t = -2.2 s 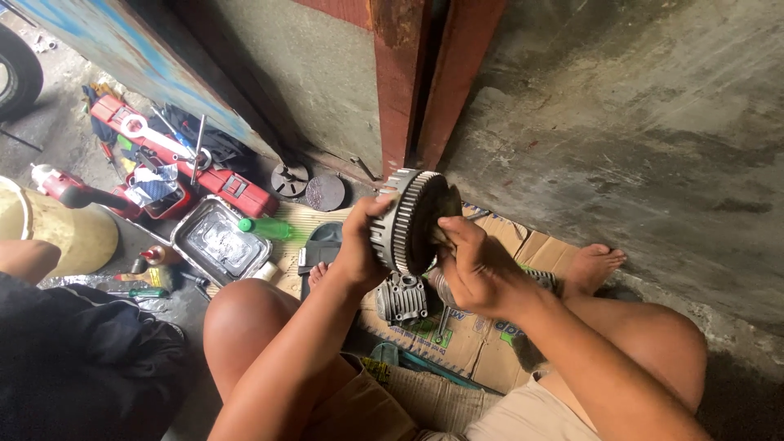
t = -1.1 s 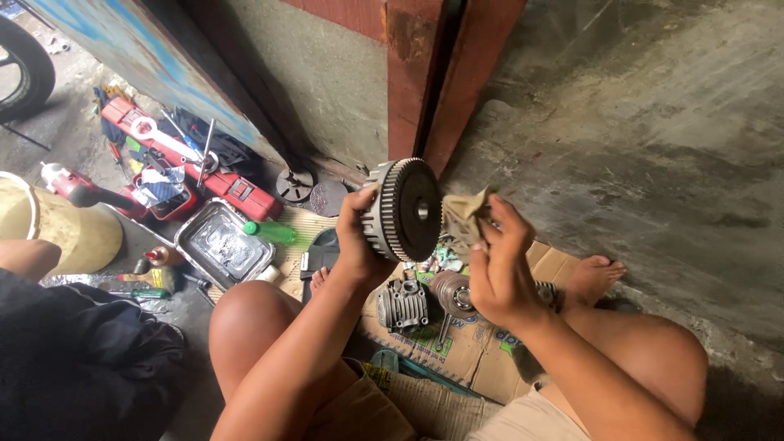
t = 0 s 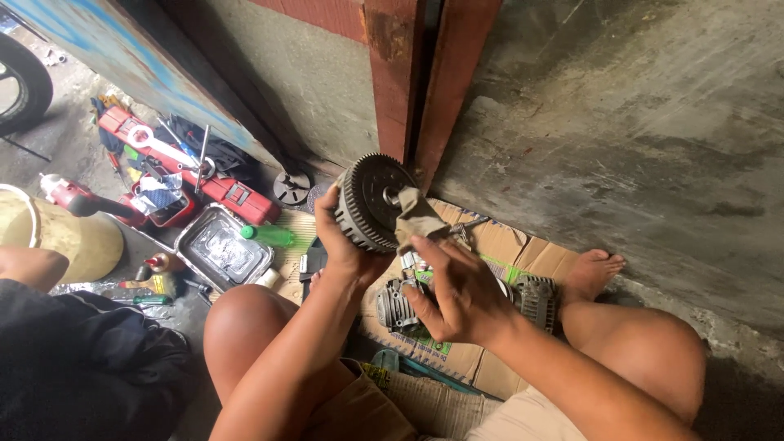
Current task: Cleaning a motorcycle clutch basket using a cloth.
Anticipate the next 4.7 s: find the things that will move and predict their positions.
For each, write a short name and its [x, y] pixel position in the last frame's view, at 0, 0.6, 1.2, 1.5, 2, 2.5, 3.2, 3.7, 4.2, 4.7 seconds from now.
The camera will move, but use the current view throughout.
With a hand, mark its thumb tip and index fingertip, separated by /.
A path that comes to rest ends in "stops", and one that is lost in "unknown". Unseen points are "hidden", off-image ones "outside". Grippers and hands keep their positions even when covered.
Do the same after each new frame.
toothed metal clutch basket: [374, 202] [407, 225] [383, 212] [398, 220] [386, 205] [381, 206] [385, 205] [395, 214] stops
beige cloth rag: [418, 219] [458, 190] [421, 234] [431, 220] [431, 199] [413, 221] [432, 190] [437, 196] [437, 202] [439, 205]
left hand: [326, 186]/[373, 171] [373, 203]/[406, 206] [342, 195]/[381, 189] [372, 199]/[401, 201] [330, 192]/[376, 173] [341, 193]/[379, 178] [331, 189]/[375, 173] [356, 196]/[390, 188] [345, 190]/[385, 178] [355, 193]/[391, 184]
right hand: [405, 293]/[409, 239] [421, 260]/[437, 202] [404, 313]/[405, 262] [410, 285]/[408, 232] [427, 258]/[433, 207] [400, 308]/[392, 253] [417, 272]/[421, 210] [415, 261]/[420, 205] [414, 284]/[417, 222] [415, 284]/[419, 218]

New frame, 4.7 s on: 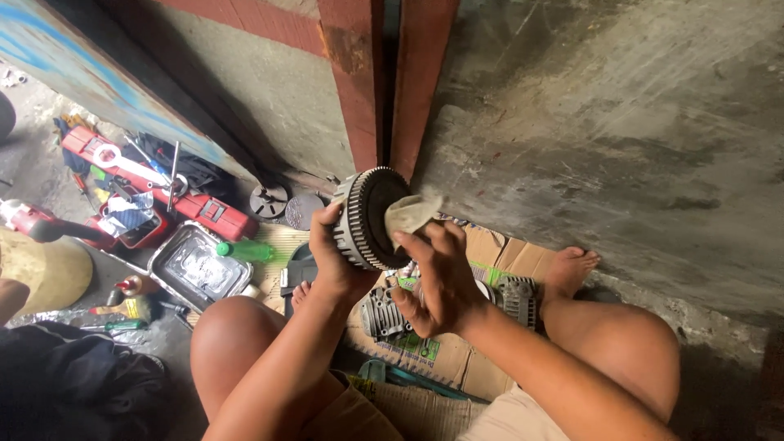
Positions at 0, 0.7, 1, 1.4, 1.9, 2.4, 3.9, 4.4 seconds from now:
toothed metal clutch basket: [371, 219] [376, 217] [380, 219] [374, 223] [375, 218] [367, 216] [399, 224] [387, 221]
beige cloth rag: [412, 214] [415, 210] [421, 205] [418, 213] [410, 215] [409, 228] [425, 255] [422, 232]
left hand: [329, 206]/[366, 195] [331, 205]/[371, 193] [336, 205]/[376, 195] [331, 205]/[376, 196] [333, 203]/[374, 192] [318, 203]/[365, 188] [393, 228]/[393, 162] [362, 220]/[385, 199]
right hand: [391, 295]/[393, 229] [401, 268]/[406, 208] [408, 262]/[415, 197] [397, 283]/[400, 219] [395, 289]/[396, 226] [401, 290]/[407, 232] [468, 235]/[451, 192] [403, 267]/[431, 206]

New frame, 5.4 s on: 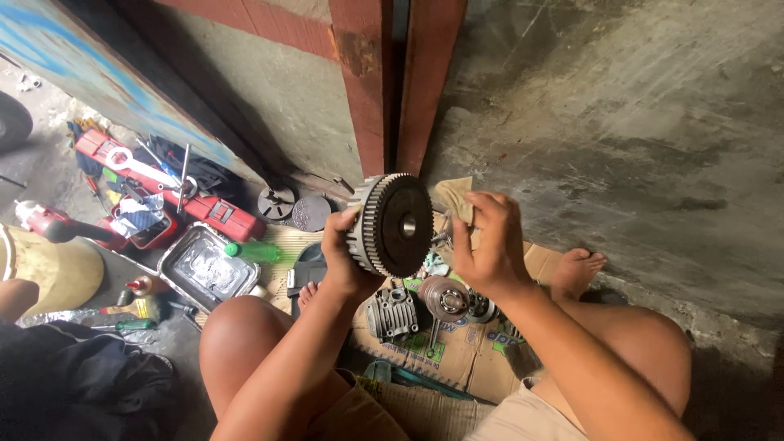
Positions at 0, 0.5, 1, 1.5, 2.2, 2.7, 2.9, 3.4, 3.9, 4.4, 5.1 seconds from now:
toothed metal clutch basket: [392, 225] [399, 230] [386, 220] [377, 216] [401, 236] [364, 208] [368, 207] [388, 221] [401, 232] [374, 211] [397, 232]
beige cloth rag: [454, 197] [446, 198] [412, 242] [428, 233] [442, 208] [410, 244] [414, 247] [450, 189] [446, 201] [413, 250] [450, 216]
left hand: [341, 212]/[382, 206] [369, 218]/[399, 219] [350, 203]/[383, 201] [328, 205]/[369, 188] [389, 228]/[400, 187] [317, 197]/[352, 181] [317, 196]/[355, 178] [354, 213]/[387, 194] [390, 225]/[402, 183] [330, 199]/[360, 185] [364, 222]/[400, 211]
right hand: [453, 218]/[467, 195] [444, 216]/[454, 193] [411, 267]/[408, 258] [433, 240]/[430, 225] [442, 224]/[452, 203] [417, 262]/[417, 249] [425, 258]/[426, 245] [462, 207]/[473, 188] [454, 208]/[460, 195] [417, 262]/[420, 259] [456, 213]/[460, 199]

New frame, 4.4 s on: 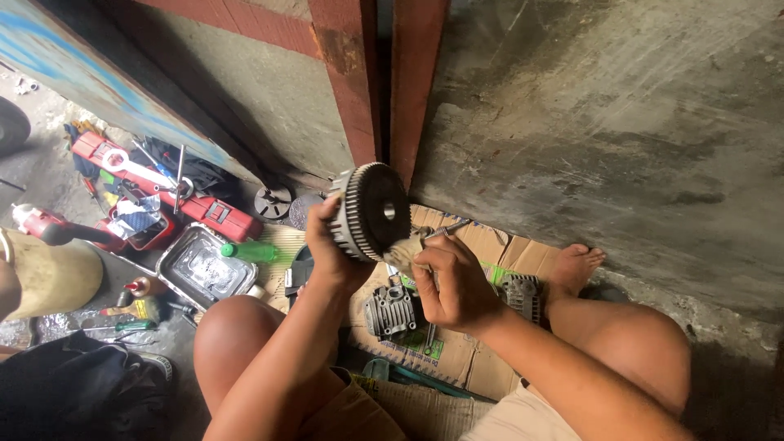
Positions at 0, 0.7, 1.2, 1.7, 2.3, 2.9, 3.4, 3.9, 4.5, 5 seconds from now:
toothed metal clutch basket: [369, 212] [391, 232] [386, 224] [378, 221] [387, 225] [381, 219] [390, 231] [393, 233] [389, 233] [382, 222]
beige cloth rag: [407, 251] [444, 217] [409, 229] [429, 226] [410, 236] [466, 207] [430, 204] [476, 189] [420, 203] [435, 226]
left hand: [325, 200]/[355, 186] [359, 222]/[395, 212] [355, 207]/[385, 201] [330, 209]/[374, 195] [364, 208]/[393, 204] [335, 201]/[375, 190] [356, 212]/[390, 210] [348, 213]/[391, 206] [358, 215]/[388, 218] [345, 208]/[374, 206]
right hand: [411, 262]/[414, 260] [450, 213]/[454, 199] [414, 254]/[414, 254] [439, 224]/[444, 210] [420, 251]/[419, 238] [476, 214]/[482, 190] [437, 238]/[433, 213] [488, 210]/[508, 186] [427, 252]/[424, 223] [471, 232]/[471, 200]

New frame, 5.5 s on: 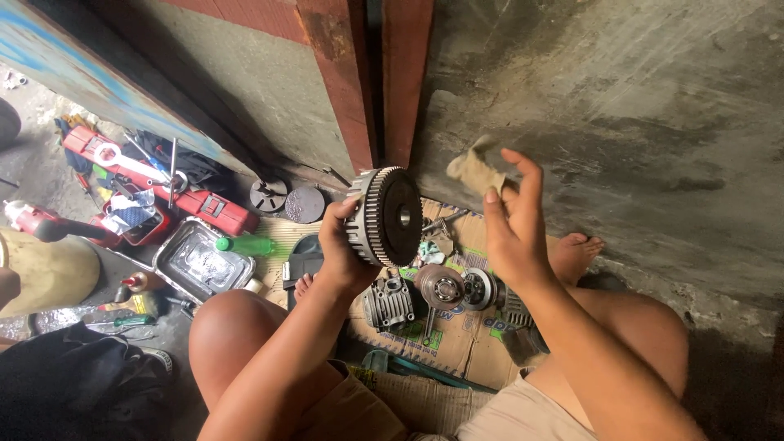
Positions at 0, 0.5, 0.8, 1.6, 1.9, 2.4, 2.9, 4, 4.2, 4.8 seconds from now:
toothed metal clutch basket: [385, 217] [393, 222] [392, 227] [373, 213] [383, 224] [366, 213] [382, 218] [394, 230] [390, 230] [362, 207]
beige cloth rag: [477, 172] [434, 202] [423, 203] [407, 200] [412, 194] [395, 206] [419, 200] [424, 199] [419, 204] [399, 222]
left hand: [344, 199]/[376, 199] [360, 205]/[381, 207] [364, 202]/[386, 208] [318, 199]/[373, 180] [350, 204]/[386, 201] [327, 197]/[365, 191] [341, 202]/[376, 187] [369, 210]/[393, 211] [364, 205]/[388, 209] [310, 193]/[353, 182]
right hand: [491, 194]/[505, 152] [450, 225]/[452, 188] [432, 242]/[435, 201] [425, 236]/[422, 204] [420, 237]/[415, 206] [410, 259]/[400, 232] [427, 236]/[423, 208] [435, 226]/[430, 204] [424, 238]/[419, 221] [422, 262]/[414, 249]

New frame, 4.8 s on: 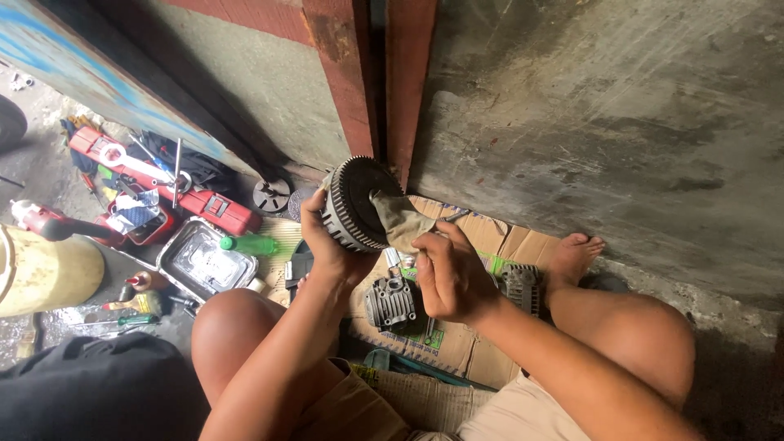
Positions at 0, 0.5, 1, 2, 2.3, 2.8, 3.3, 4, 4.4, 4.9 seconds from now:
toothed metal clutch basket: [364, 205] [386, 219] [394, 224] [401, 228] [395, 224] [366, 207] [375, 210] [379, 213] [379, 214] [386, 224]
beige cloth rag: [401, 219] [426, 206] [425, 203] [439, 193] [423, 205] [409, 230] [450, 208] [459, 198] [466, 202] [463, 186]
left hand: [313, 190]/[355, 180] [362, 211]/[382, 204] [368, 207]/[394, 210] [380, 221]/[398, 214] [373, 202]/[394, 208] [323, 189]/[361, 182] [318, 199]/[368, 177] [323, 198]/[369, 179] [325, 200]/[371, 183] [324, 203]/[379, 189]
right hand: [423, 259]/[415, 246] [431, 215]/[431, 194] [426, 238]/[423, 225] [453, 205]/[450, 185] [429, 229]/[425, 222] [419, 263]/[412, 255] [477, 199]/[479, 173] [497, 184]/[505, 150] [475, 190]/[495, 156] [469, 189]/[483, 164]

